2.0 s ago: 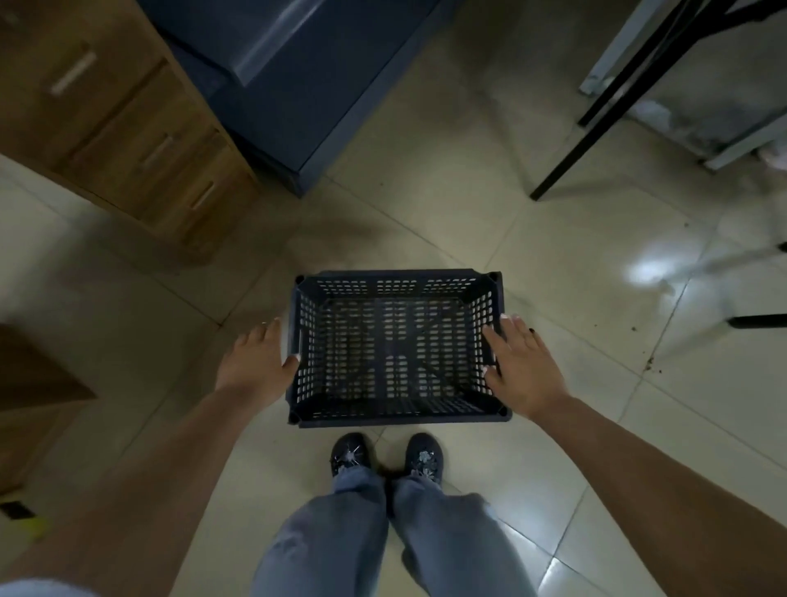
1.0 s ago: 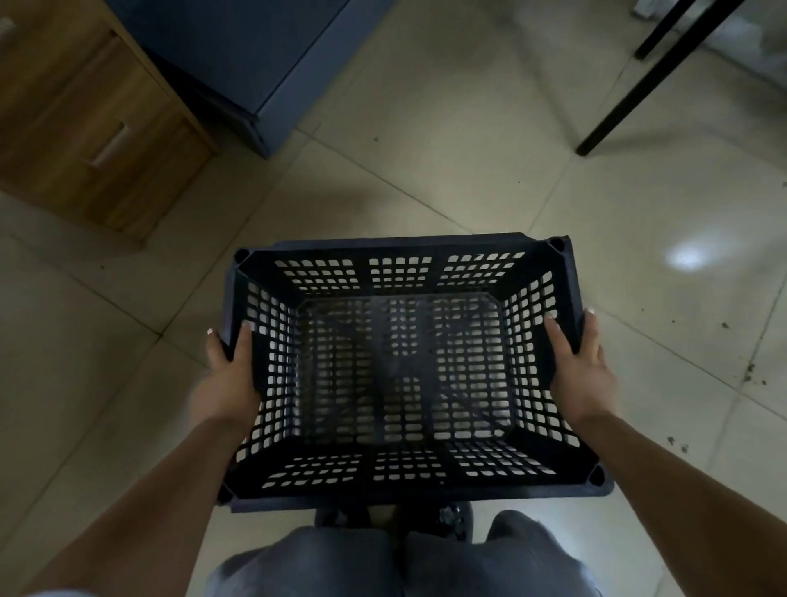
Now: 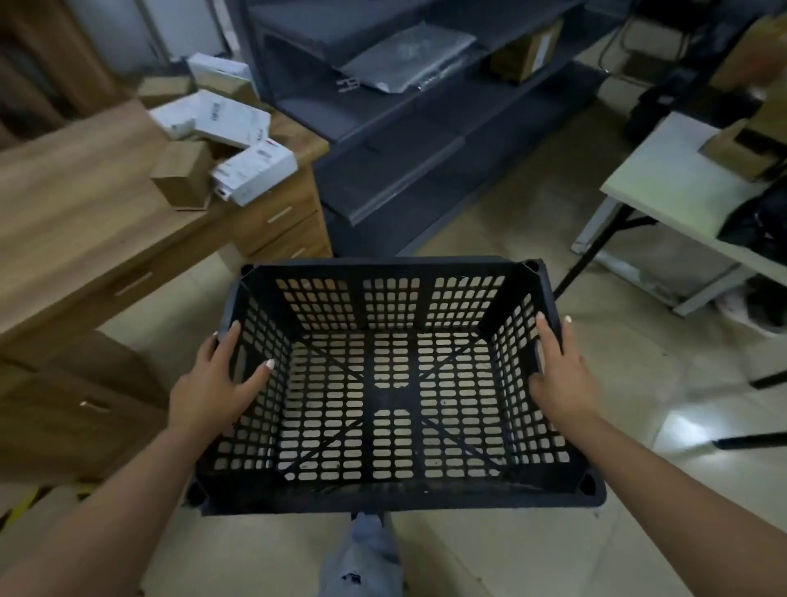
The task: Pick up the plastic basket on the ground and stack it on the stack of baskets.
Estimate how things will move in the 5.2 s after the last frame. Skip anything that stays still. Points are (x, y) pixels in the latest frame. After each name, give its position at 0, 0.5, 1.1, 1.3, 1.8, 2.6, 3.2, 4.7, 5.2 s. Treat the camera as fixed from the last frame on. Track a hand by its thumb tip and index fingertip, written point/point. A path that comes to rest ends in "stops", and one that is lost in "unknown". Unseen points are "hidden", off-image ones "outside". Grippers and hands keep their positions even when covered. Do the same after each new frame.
black plastic basket: (393, 385) outside hidden hidden hidden hidden hidden hidden hidden
left hand: (271, 360)/(236, 322) outside unknown
right hand: (533, 374)/(542, 315) (509, 482)/(510, 416) outside unknown

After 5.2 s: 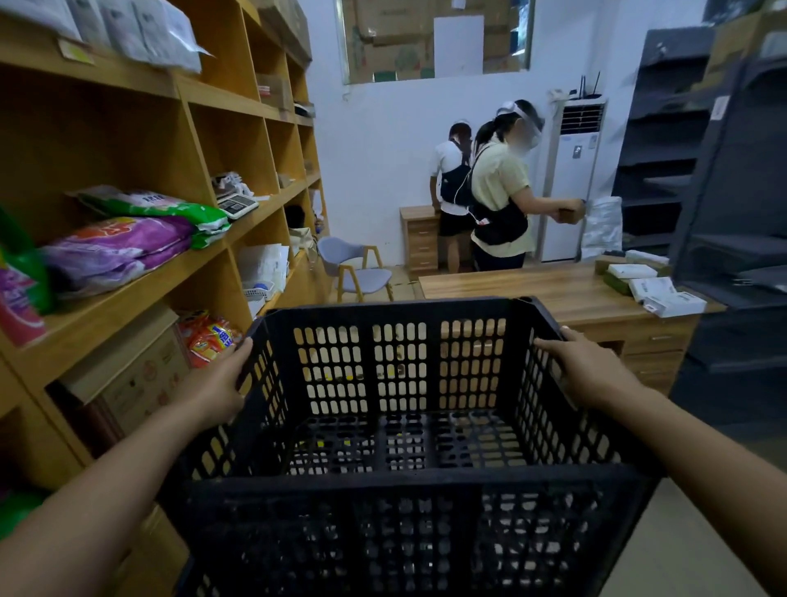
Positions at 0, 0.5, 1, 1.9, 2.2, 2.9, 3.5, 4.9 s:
black plastic basket: (406, 449) (343, 442) (334, 444) (319, 448) (319, 456) (299, 469) (292, 465) (288, 466)
left hand: (234, 401)/(245, 337) (193, 399)/(204, 343) (188, 398)/(197, 354) (209, 395)/(187, 372) (188, 413)/(168, 399) (171, 440)/(154, 486) (155, 511)/(169, 480) (150, 486)/(169, 452)
right hand: (564, 371)/(531, 337) (498, 366)/(468, 333) (484, 368)/(458, 337) (465, 402)/(475, 356) (458, 399)/(472, 376) (415, 473)/(456, 434) (410, 487)/(468, 448) (410, 485)/(470, 455)

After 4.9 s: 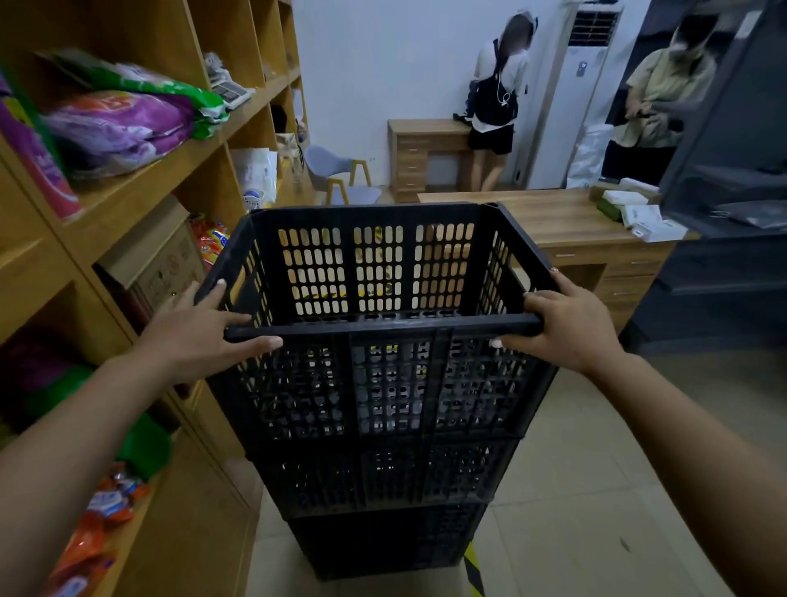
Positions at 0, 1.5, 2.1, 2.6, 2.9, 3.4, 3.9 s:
left hand: (276, 332)/(255, 319) (289, 312)/(264, 297) (282, 316)/(252, 289) (284, 310)/(247, 281) (284, 306)/(250, 277) (280, 312)/(246, 277) (280, 315)/(247, 285)
right hand: (496, 337)/(528, 325) (498, 317)/(510, 308) (497, 301)/(516, 284) (494, 299)/(511, 274) (484, 298)/(502, 272) (481, 304)/(496, 282) (486, 299)/(502, 278)

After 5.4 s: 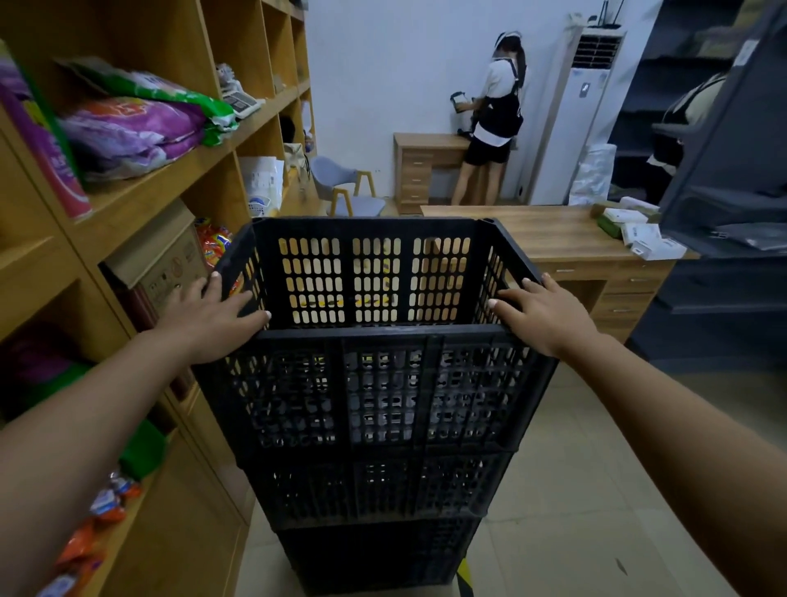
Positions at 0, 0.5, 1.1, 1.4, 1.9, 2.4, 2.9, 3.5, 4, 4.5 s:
black plastic basket: (375, 335) (374, 331) (368, 331) (371, 332) (367, 334) (371, 334) (374, 334) (374, 318) (374, 318) (379, 337)
left hand: (270, 309)/(251, 287) (281, 316)/(261, 285) (283, 315)/(261, 289) (282, 316)/(262, 290) (267, 316)/(256, 295) (276, 320)/(258, 300) (282, 300)/(255, 268) (280, 283)/(268, 285) (282, 284)/(267, 282) (274, 288)/(262, 279)
right hand: (492, 300)/(499, 290) (483, 309)/(500, 282) (482, 308)/(495, 298) (477, 329)/(486, 313) (463, 340)/(481, 324) (475, 337)/(488, 324) (469, 309)/(471, 288) (468, 302)/(465, 303) (468, 297)/(470, 306) (476, 295)/(480, 296)

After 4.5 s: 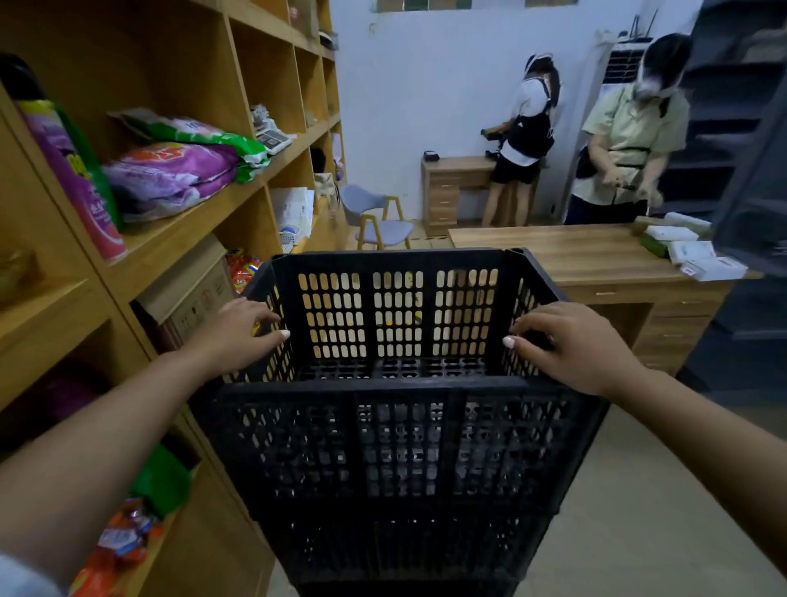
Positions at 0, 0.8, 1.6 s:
black plastic basket: (400, 382) (395, 377) (379, 380)
left hand: (291, 329)/(281, 318) (336, 348)/(327, 351) (328, 350)/(312, 365)
right hand: (505, 338)/(510, 337) (492, 353)/(515, 370) (493, 358)/(515, 391)

